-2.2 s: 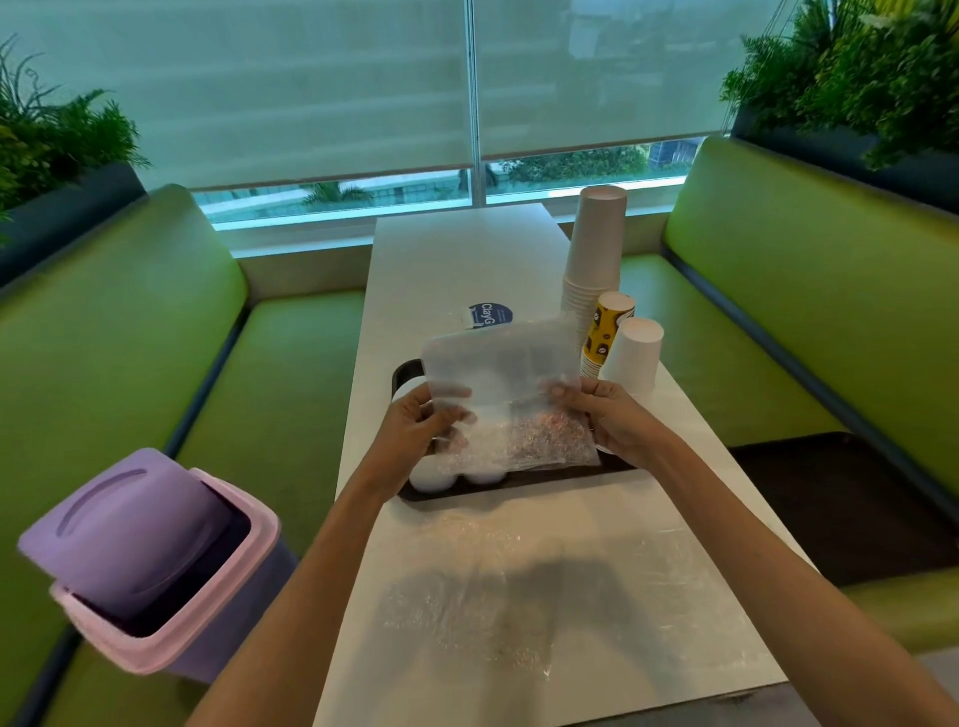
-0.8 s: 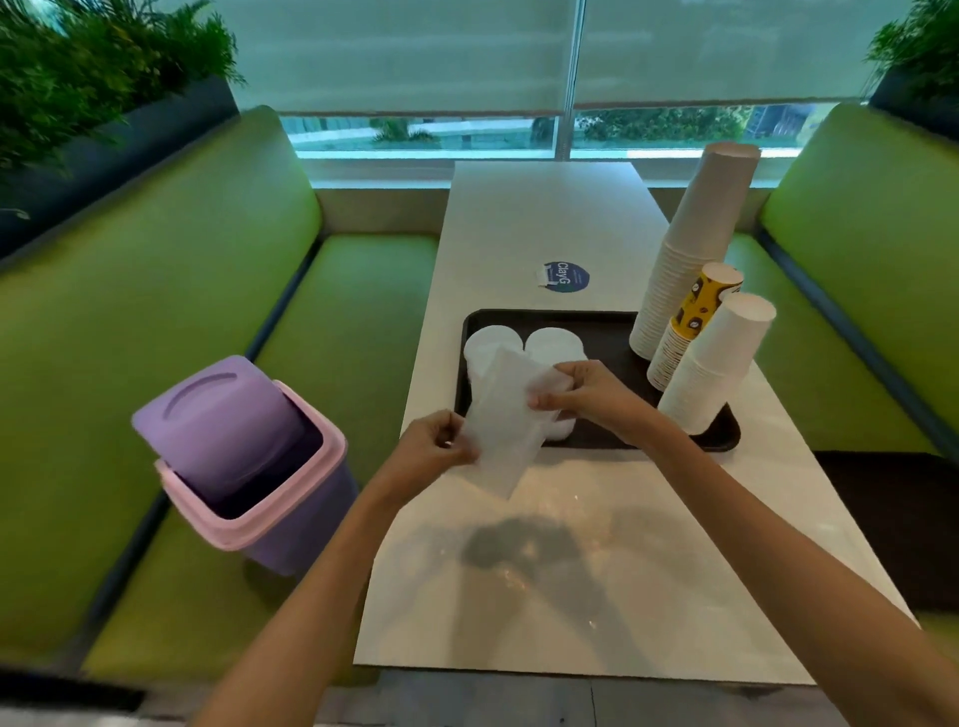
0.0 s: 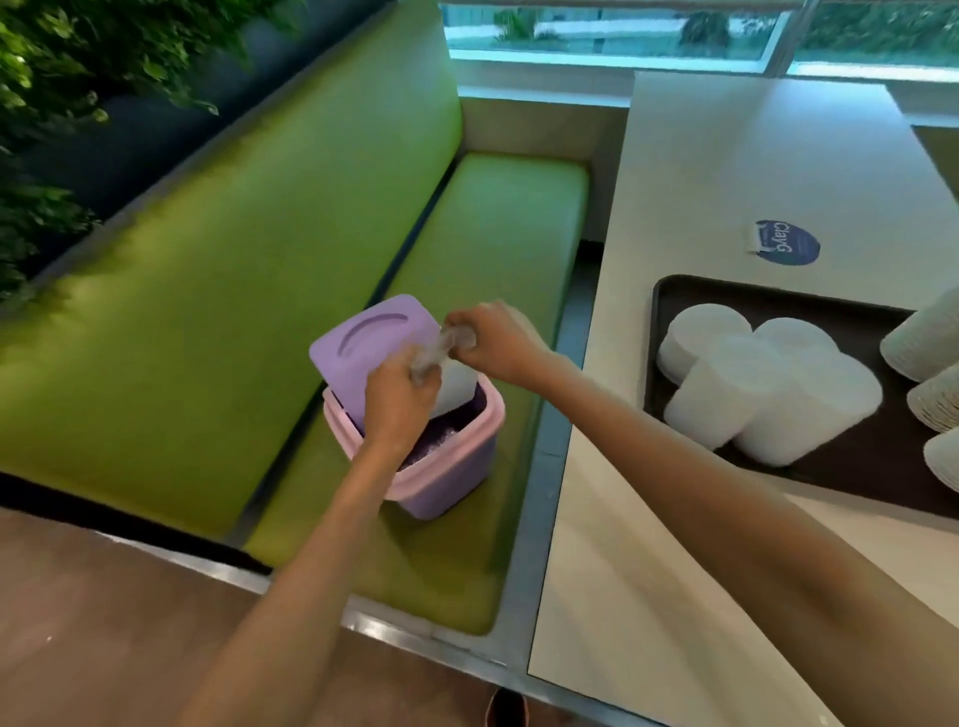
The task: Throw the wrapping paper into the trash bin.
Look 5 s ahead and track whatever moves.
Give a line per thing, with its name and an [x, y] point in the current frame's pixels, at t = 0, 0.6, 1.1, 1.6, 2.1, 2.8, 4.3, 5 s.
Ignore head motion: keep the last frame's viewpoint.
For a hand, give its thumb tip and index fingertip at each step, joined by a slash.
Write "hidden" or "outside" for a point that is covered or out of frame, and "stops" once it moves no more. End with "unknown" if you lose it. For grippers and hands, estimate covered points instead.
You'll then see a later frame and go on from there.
clear plastic wrapper: [447, 375] [434, 433] [450, 422] hidden hidden hidden hidden hidden
clear plastic wrapper: [724, 583] [724, 583] [724, 583] [724, 583] [724, 583] [738, 587] outside outside
left hand: [426, 368]/[427, 384] [424, 432]/[416, 422] [451, 422]/[440, 402] [615, 450]/[598, 414] [675, 504]/[669, 466] [664, 492]/[662, 475] outside outside
right hand: [458, 339]/[451, 339] [443, 429]/[431, 399] [475, 407]/[459, 383] [649, 441]/[629, 434] [709, 502]/[726, 477] [739, 536]/[749, 536] outside outside

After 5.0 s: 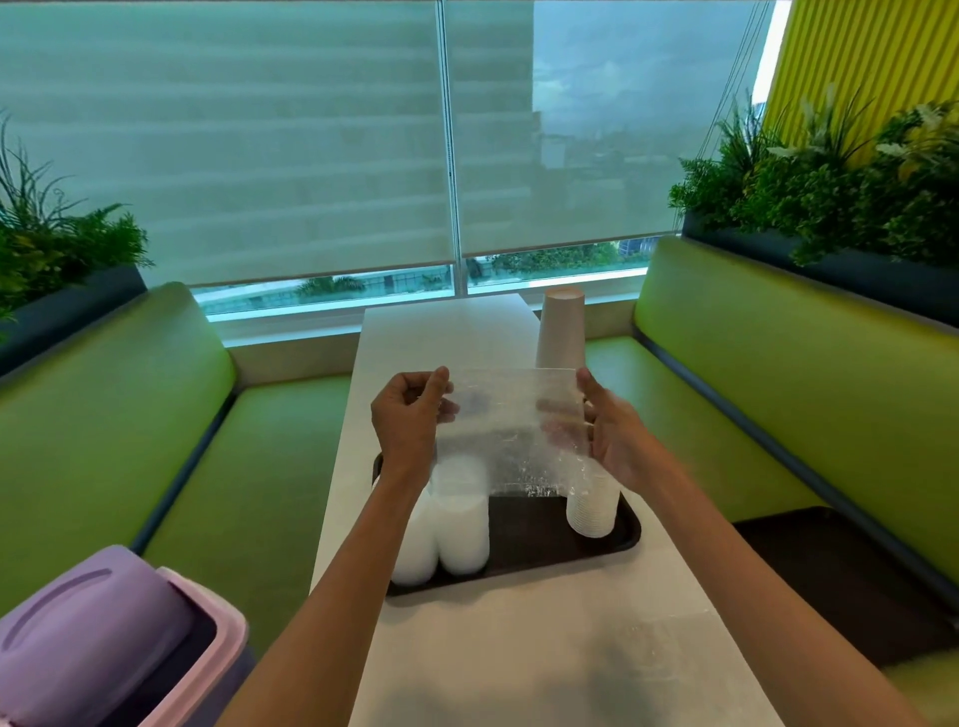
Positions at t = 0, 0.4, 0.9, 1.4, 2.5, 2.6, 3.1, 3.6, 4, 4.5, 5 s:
clear plastic wrapper: [511, 430] [501, 439] [496, 445] [481, 474] [233, 582] [198, 591] [134, 653] [140, 677] [89, 713] hidden hidden
left hand: [442, 372]/[439, 382] [451, 414]/[435, 409] [447, 446]/[454, 438] [418, 473]/[428, 460] [246, 620]/[236, 614] [216, 615]/[206, 606] [139, 660]/[133, 677] [140, 698]/[143, 685] [195, 610]/[203, 583] [438, 565]/[440, 541] [591, 604]/[591, 581]
right hand: [569, 371]/[551, 383] [535, 435]/[529, 425] [536, 447]/[526, 436] [540, 433]/[496, 463] [271, 537]/[273, 539] [230, 548]/[234, 550] [161, 621]/[160, 631] [168, 656]/[159, 636] [239, 601]/[232, 594] [469, 563]/[462, 556] [654, 650]/[638, 603]

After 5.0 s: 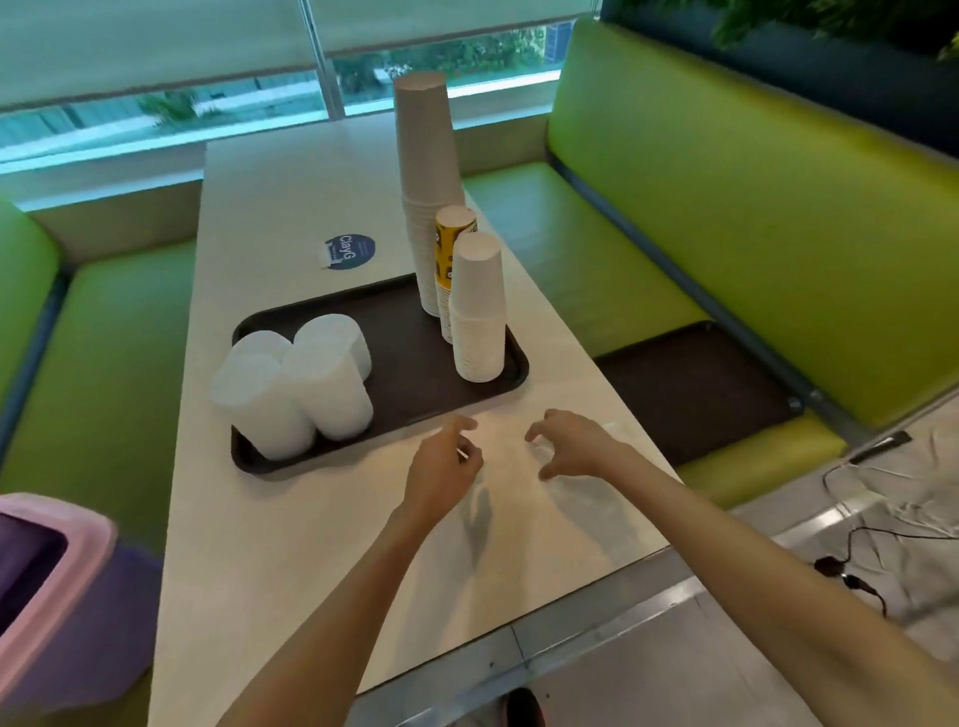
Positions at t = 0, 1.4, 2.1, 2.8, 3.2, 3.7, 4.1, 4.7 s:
clear plastic wrapper: [592, 472] [456, 362] [421, 373] [384, 315] [378, 334] [385, 321] [382, 321] [352, 344]
left hand: [474, 446]/[476, 424] [455, 415]/[461, 425] [357, 345]/[362, 349] [306, 269]/[302, 270] [311, 280]/[309, 285] [342, 328]/[337, 319] [337, 334]/[334, 326] [290, 350]/[298, 337]
right hand: [537, 473]/[526, 435] [502, 369]/[497, 368] [468, 303]/[469, 319] [455, 223]/[449, 250] [414, 322]/[412, 323] [429, 307]/[430, 313] [438, 318]/[429, 310] [400, 303]/[399, 326]

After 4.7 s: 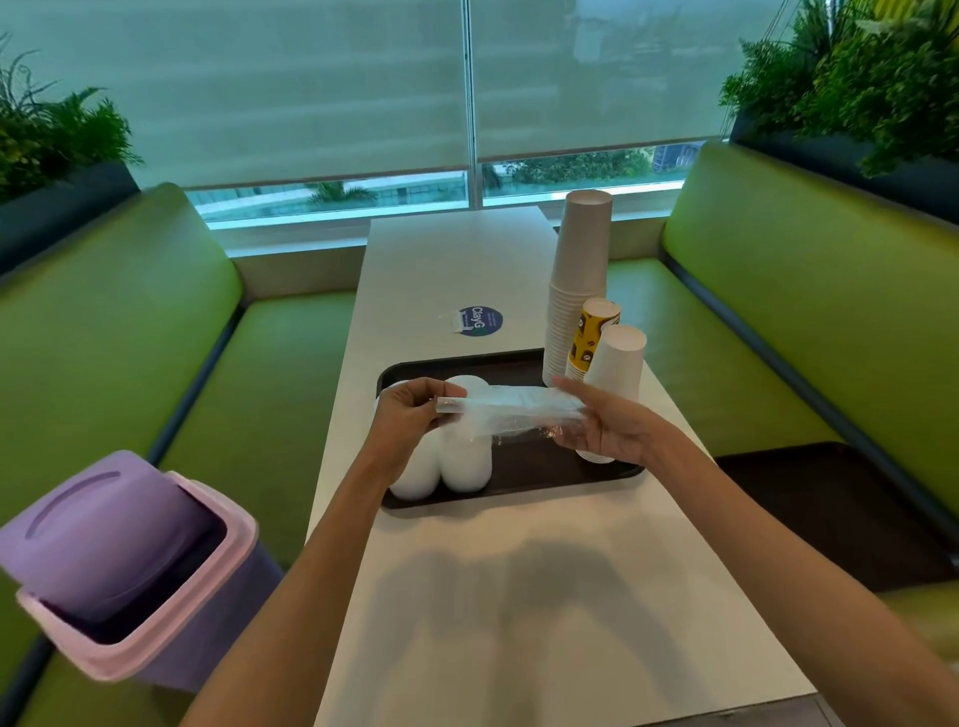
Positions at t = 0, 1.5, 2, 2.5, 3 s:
clear plastic wrapper: [509, 411] [243, 470] [148, 543] [175, 565] [184, 572]
left hand: [448, 406]/[461, 396] [242, 482]/[230, 473] [143, 531]/[138, 539] [156, 580]/[175, 574] [169, 577]/[161, 558]
right hand: [549, 380]/[540, 399] [248, 440]/[247, 439] [152, 504]/[152, 510] [177, 563]/[180, 559] [180, 553]/[171, 532]

